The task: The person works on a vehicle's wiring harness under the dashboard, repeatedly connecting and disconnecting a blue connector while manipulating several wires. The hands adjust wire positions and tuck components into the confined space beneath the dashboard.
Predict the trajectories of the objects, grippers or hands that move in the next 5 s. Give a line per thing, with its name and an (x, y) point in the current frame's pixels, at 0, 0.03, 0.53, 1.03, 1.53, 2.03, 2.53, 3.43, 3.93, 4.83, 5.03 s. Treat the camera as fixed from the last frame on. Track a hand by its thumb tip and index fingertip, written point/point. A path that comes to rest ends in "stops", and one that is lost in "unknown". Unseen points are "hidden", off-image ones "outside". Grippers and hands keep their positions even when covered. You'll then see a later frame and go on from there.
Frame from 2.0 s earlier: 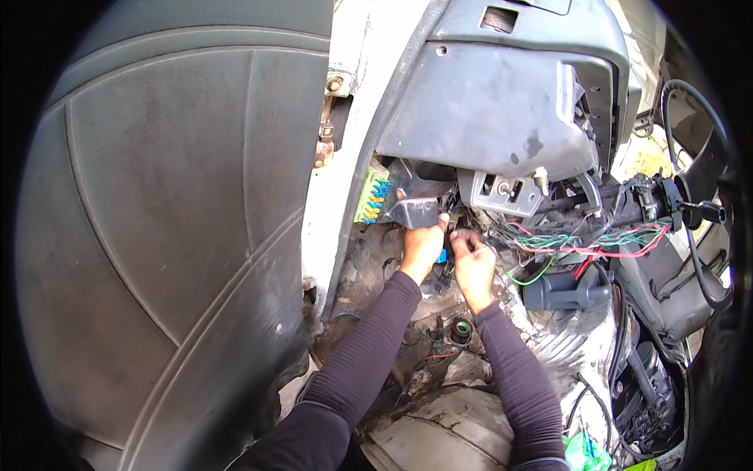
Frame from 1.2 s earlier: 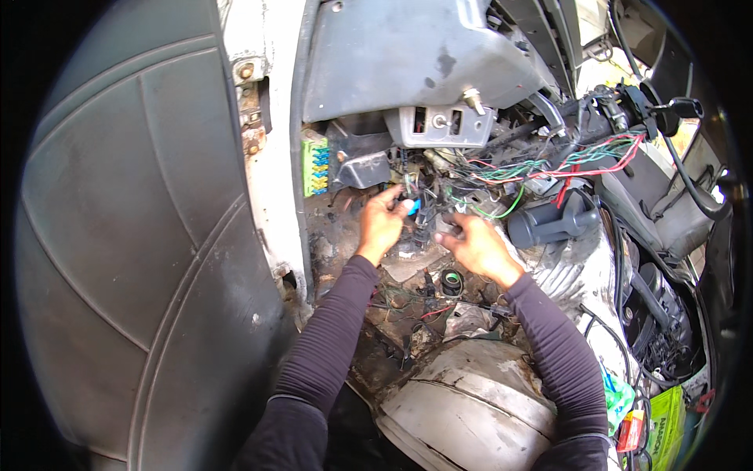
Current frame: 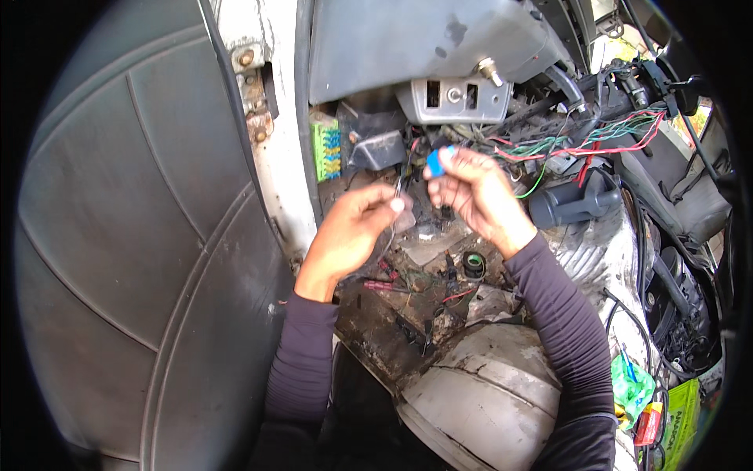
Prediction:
blue connector: (437, 162) (438, 158) (456, 93) (453, 81) hidden hidden hidden hidden hidden hidden hidden
black wire with pink tip: (389, 235) (393, 224) (334, 255) (319, 225) hidden hidden hidden (389, 189) (382, 194) (377, 117) (385, 115)
left hand: (403, 202)/(410, 201) (404, 197)/(411, 192) (420, 130)/(417, 108) (403, 141)/(397, 118) (435, 139)/(431, 131) (438, 123)/(441, 126) (404, 124)/(398, 111) (367, 85)/(366, 70) (378, 92)/(375, 81) (364, 89)/(384, 106) (370, 95)/(386, 97)
right hand: (445, 153)/(436, 159) (450, 147)/(440, 153) (465, 113)/(461, 95) (452, 100)/(451, 88) (449, 98)/(457, 92) (453, 104)/(463, 91) (443, 99)/(448, 91) (422, 104)/(420, 95) (411, 104)/(404, 99) (427, 110)/(424, 104) (432, 113)/(435, 103)

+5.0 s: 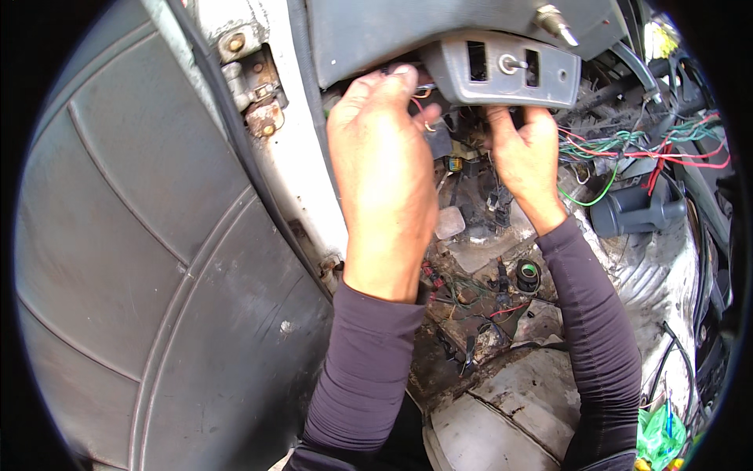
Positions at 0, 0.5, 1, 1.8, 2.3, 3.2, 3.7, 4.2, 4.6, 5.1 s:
black wire with pink tip: (420, 97) (350, 86) (340, 220) (346, 226) (364, 181) hidden hidden hidden hidden hidden
black corrugated wire sleeve: (685, 356) (685, 356) hidden hidden hidden hidden (689, 378) hidden hidden (575, 276)
left hand: (392, 70)/(416, 72) (347, 99)/(364, 99) (372, 81)/(344, 64) (383, 99)/(359, 76) (369, 371)/(347, 348) (372, 383)/(374, 370) (390, 367)/(391, 353) (362, 216)/(363, 182) (433, 151)/(417, 109) (468, 125)/(453, 80)
right hand: (481, 95)/(485, 84) (491, 89)/(481, 72) (461, 68)/(466, 54) (469, 75)/(471, 59) (461, 77)/(465, 59) (674, 350)/(673, 328) (687, 337)/(689, 325) unknown

